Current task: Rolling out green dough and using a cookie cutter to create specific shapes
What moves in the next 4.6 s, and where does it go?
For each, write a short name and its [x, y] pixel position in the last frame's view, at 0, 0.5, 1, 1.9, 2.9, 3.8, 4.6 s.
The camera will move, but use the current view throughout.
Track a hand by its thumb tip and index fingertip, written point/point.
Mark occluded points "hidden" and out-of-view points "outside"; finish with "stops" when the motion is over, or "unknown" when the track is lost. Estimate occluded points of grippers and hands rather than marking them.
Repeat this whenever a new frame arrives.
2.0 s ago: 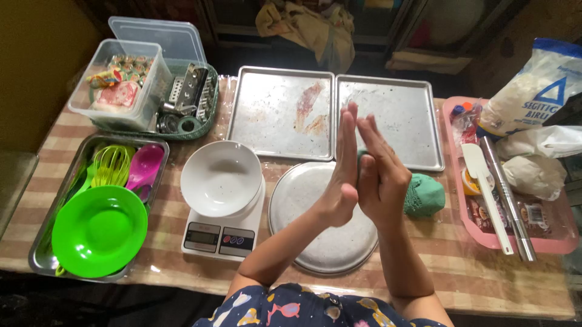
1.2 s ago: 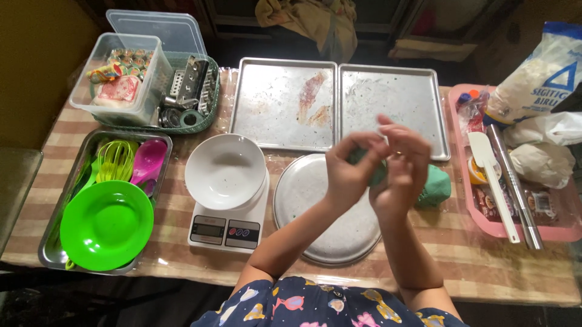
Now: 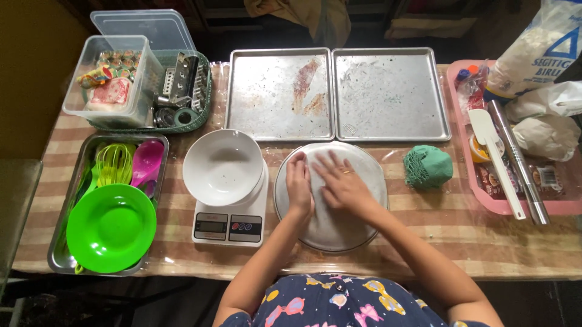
steel rolling pin: [518, 161] [518, 161] [518, 161] [518, 161] [518, 161] [552, 135] [347, 170]
left hand: [300, 163]/[299, 154] [329, 224]/[311, 174] [331, 223]/[311, 174] [333, 222]/[316, 177] [351, 195]/[351, 178] [347, 166]/[341, 166] [320, 176]/[319, 162]
right hand: [322, 191]/[310, 165] [310, 161]/[310, 136] [337, 151]/[338, 127] [295, 175]/[293, 152] [535, 169]/[545, 160] [546, 172]/[561, 161] [359, 182]/[361, 170]

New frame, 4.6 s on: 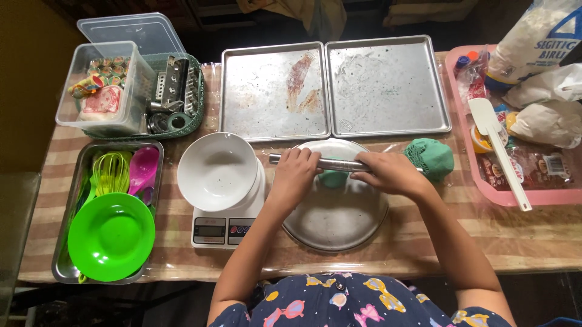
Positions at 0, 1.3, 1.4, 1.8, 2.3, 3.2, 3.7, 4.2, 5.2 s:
steel rolling pin: [344, 165] [343, 178] [343, 180] [342, 174] [341, 167] [340, 158] [342, 166] [340, 174] [340, 188]
left hand: [318, 172]/[316, 158] [320, 176]/[316, 157] [320, 183]/[316, 161] [327, 177]/[306, 155] [323, 154]/[303, 152] [307, 135]/[302, 141] [307, 152]/[302, 151] [309, 166]/[302, 150] [299, 198]/[304, 177]
right hand: [358, 177]/[359, 165] [358, 181]/[362, 159] [357, 184]/[361, 161] [355, 173]/[358, 161] [354, 155]/[364, 161] [355, 139]/[362, 145] [358, 153]/[369, 153] [358, 168]/[361, 152] [356, 197]/[359, 178]

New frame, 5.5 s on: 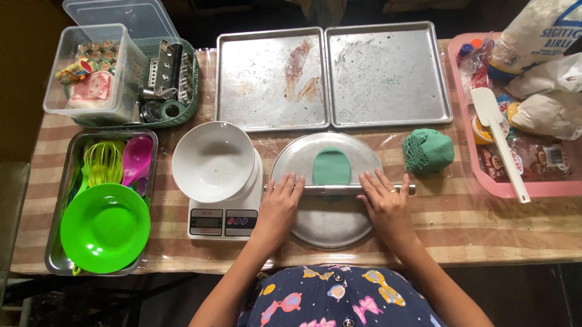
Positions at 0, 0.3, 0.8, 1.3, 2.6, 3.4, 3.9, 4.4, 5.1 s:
steel rolling pin: [339, 190] [338, 191] [337, 187] [379, 152] [525, 140] stops
left hand: [291, 198]/[302, 179] [294, 195]/[303, 181] [293, 186]/[299, 181] [334, 152]/[340, 129] [333, 164]/[336, 139] [333, 160]/[335, 149] [329, 187]/[330, 182] [322, 163]/[322, 139] [334, 145]/[331, 131]
right hand: [357, 197]/[358, 179] [361, 201]/[358, 184] [364, 195]/[358, 181] [396, 182]/[398, 161] [389, 154]/[379, 137] [341, 162]/[339, 152] [348, 190]/[340, 178] [344, 173]/[341, 144] [341, 153]/[341, 133]

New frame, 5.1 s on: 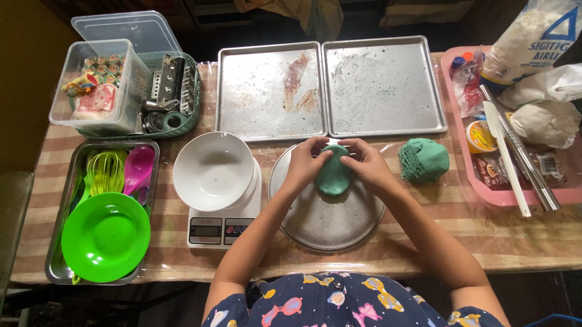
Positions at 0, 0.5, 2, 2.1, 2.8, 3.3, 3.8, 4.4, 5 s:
steel rolling pin: [518, 147] [518, 147] [429, 146] [392, 170] [352, 166] [348, 156] [345, 156] [343, 165] [339, 180]
left hand: [332, 153]/[329, 140] [340, 158]/[335, 142] [364, 168]/[358, 131] [359, 175]/[362, 141] [300, 175]/[298, 163] [299, 168]/[299, 155] [303, 138]/[302, 129] [308, 155]/[298, 137] [308, 189]/[299, 166]
right hand: [339, 161]/[339, 141] [443, 132]/[439, 119] [453, 176]/[450, 154] [414, 191]/[408, 171] [380, 176]/[382, 162] [374, 165]/[377, 152] [363, 139]/[367, 133] [366, 157]/[365, 138] [367, 185]/[372, 161]

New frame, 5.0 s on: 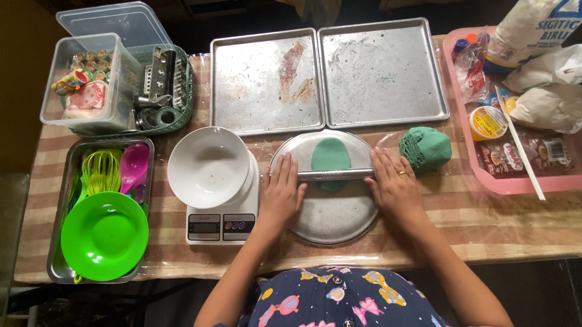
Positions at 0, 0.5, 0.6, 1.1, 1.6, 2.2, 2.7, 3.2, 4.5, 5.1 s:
steel rolling pin: [336, 174] [334, 180] [334, 177] [333, 163] [332, 150] [331, 142] [331, 143] [332, 150] [332, 160] [336, 164]
left hand: [305, 185]/[296, 161] [311, 200]/[296, 171] [315, 190]/[298, 161] [315, 156]/[301, 139] [306, 135]/[298, 143] [303, 120]/[297, 133] [307, 123]/[300, 134] [309, 138]/[301, 139] [324, 167]/[323, 147] [331, 141]/[326, 146]
right hand: [365, 179]/[370, 153] [362, 192]/[370, 163] [358, 184]/[366, 154] [353, 162]/[353, 143] [352, 136]/[363, 146] [351, 121]/[362, 131] [354, 122]/[362, 135] [354, 135]/[363, 141] [348, 165]/[348, 152] [347, 173]/[353, 158]

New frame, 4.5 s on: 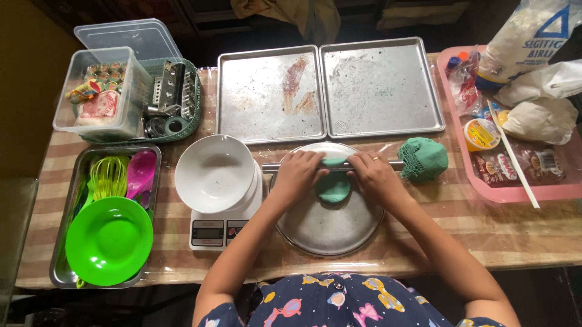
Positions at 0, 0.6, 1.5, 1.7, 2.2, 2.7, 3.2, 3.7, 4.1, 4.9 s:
steel rolling pin: [334, 166] [338, 169] [534, 126] [520, 135] [520, 143] stops
left hand: [326, 174]/[324, 155] [332, 149]/[327, 154] [334, 162]/[333, 155] [334, 163]/[334, 159] [338, 160]/[342, 156] [314, 189]/[317, 183] [331, 154]/[328, 142] [335, 158]/[331, 149] [327, 150]/[324, 144] [330, 158]/[324, 138]
right hand: [349, 173]/[349, 160] [348, 180]/[353, 165] [544, 158]/[549, 131] [528, 161]/[537, 138] [488, 138]/[489, 123] [473, 145]/[464, 137] [334, 152]/[329, 137] [341, 153]/[337, 151] [329, 152]/[327, 146] [340, 159]/[338, 139]

